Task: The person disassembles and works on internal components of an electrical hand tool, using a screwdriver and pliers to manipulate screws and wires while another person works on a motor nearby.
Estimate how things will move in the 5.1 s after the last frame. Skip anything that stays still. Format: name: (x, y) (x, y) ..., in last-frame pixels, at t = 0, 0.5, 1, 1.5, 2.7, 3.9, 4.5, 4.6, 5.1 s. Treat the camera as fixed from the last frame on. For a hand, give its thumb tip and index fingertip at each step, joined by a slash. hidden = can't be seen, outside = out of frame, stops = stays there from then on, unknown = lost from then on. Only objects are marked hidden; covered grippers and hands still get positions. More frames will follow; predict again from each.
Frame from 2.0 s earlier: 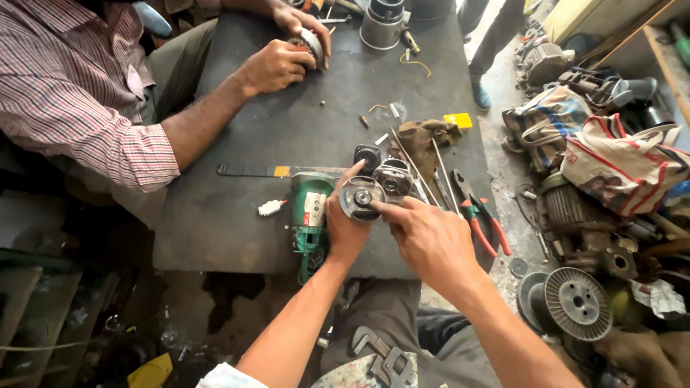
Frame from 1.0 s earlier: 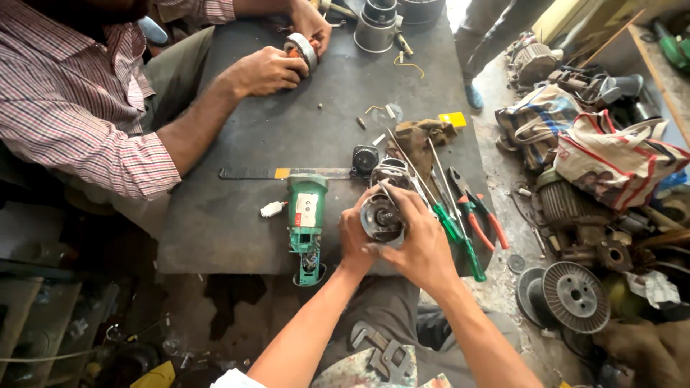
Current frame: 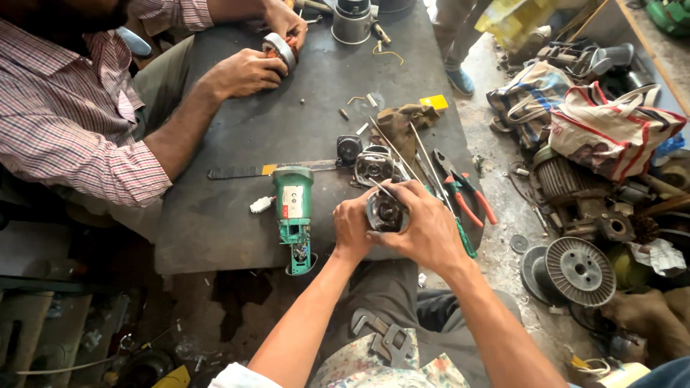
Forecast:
round metal gear and spindle assembly: (386, 211) (406, 230) (413, 263) (384, 256) (377, 193) (364, 204) (361, 195) stops
small dark-handled screwdriver: (386, 192) (422, 216) (443, 257) (417, 217) (417, 232) (384, 216) (381, 199) stops
left hand: (388, 212)/(390, 179) (400, 249)/(403, 207) (407, 294)/(396, 237) (391, 284)/(370, 242) (379, 212)/(368, 170) (383, 226)/(371, 173) (384, 217)/(371, 165) (379, 214)/(370, 163) (346, 187)/(362, 165)
right hand: (373, 239)/(387, 185) (402, 252)/(413, 211) (447, 263)/(429, 237) (424, 231)/(417, 206) (414, 239)/(404, 213) (386, 226)/(377, 210) (395, 205)/(386, 198) (395, 206)/(382, 196) (385, 201)/(375, 190)

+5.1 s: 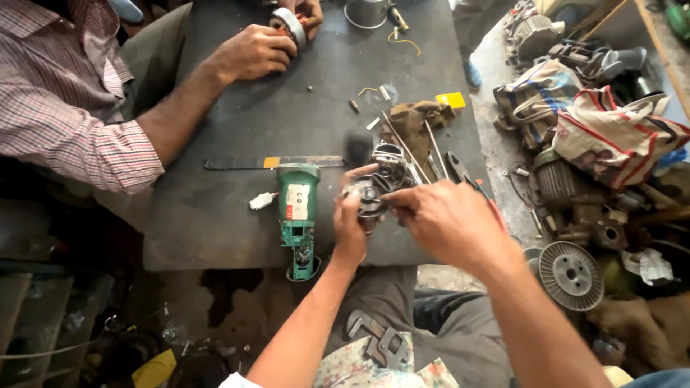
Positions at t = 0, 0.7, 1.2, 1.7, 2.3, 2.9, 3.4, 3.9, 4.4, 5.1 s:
round metal gear and spindle assembly: (368, 197) (372, 198) (377, 200) (377, 199) (377, 199) (376, 200) (375, 198) (390, 214) (396, 238) (393, 241)
small dark-handled screwdriver: (390, 207) (393, 210) (398, 216) (399, 213) (399, 215) (398, 214) (397, 209) (416, 236) (423, 235) (419, 215)
left hand: (354, 190)/(371, 167) (361, 194)/(379, 170) (366, 195)/(382, 171) (367, 195)/(384, 170) (367, 195)/(384, 171) (367, 195)/(383, 170) (366, 193)/(384, 169) (381, 209)/(398, 182) (386, 230)/(409, 204) (377, 234)/(393, 213)
right hand: (396, 209)/(385, 195) (399, 215)/(392, 202) (403, 225)/(393, 209) (402, 221)/(396, 210) (400, 222)/(395, 212) (402, 223)/(394, 213) (401, 217)/(394, 205) (416, 243)/(408, 223) (441, 249)/(430, 227) (421, 232)/(412, 212)

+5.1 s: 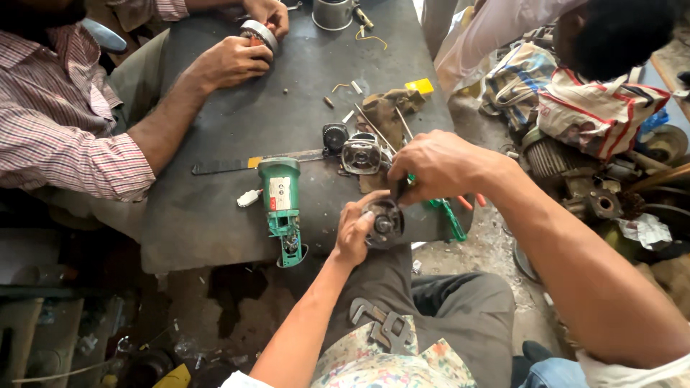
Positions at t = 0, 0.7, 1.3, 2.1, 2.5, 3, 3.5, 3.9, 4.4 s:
round metal gear and spindle assembly: (383, 223) (378, 218) (369, 192) (424, 247) (453, 299) (441, 308) (431, 314) (428, 308) (434, 312)
small dark-handled screwdriver: (400, 192) (398, 188) (482, 291) (467, 308) (472, 306) (457, 307) (443, 303) stops
left hand: (366, 217)/(380, 196) (361, 211)/(378, 194) (349, 187)/(368, 157) (404, 247)/(407, 210) (429, 301)/(427, 254) (427, 311)/(416, 273) (429, 300)/(432, 284) (444, 231)/(445, 205) (424, 141)/(406, 96)
right hand: (403, 207)/(394, 190) (405, 206)/(394, 188) (486, 301)/(486, 284) (454, 317)/(465, 291) (435, 324)/(466, 285) (431, 328)/(446, 294) (425, 335)/(432, 300) (427, 329)/(433, 295) (430, 331)/(434, 299)

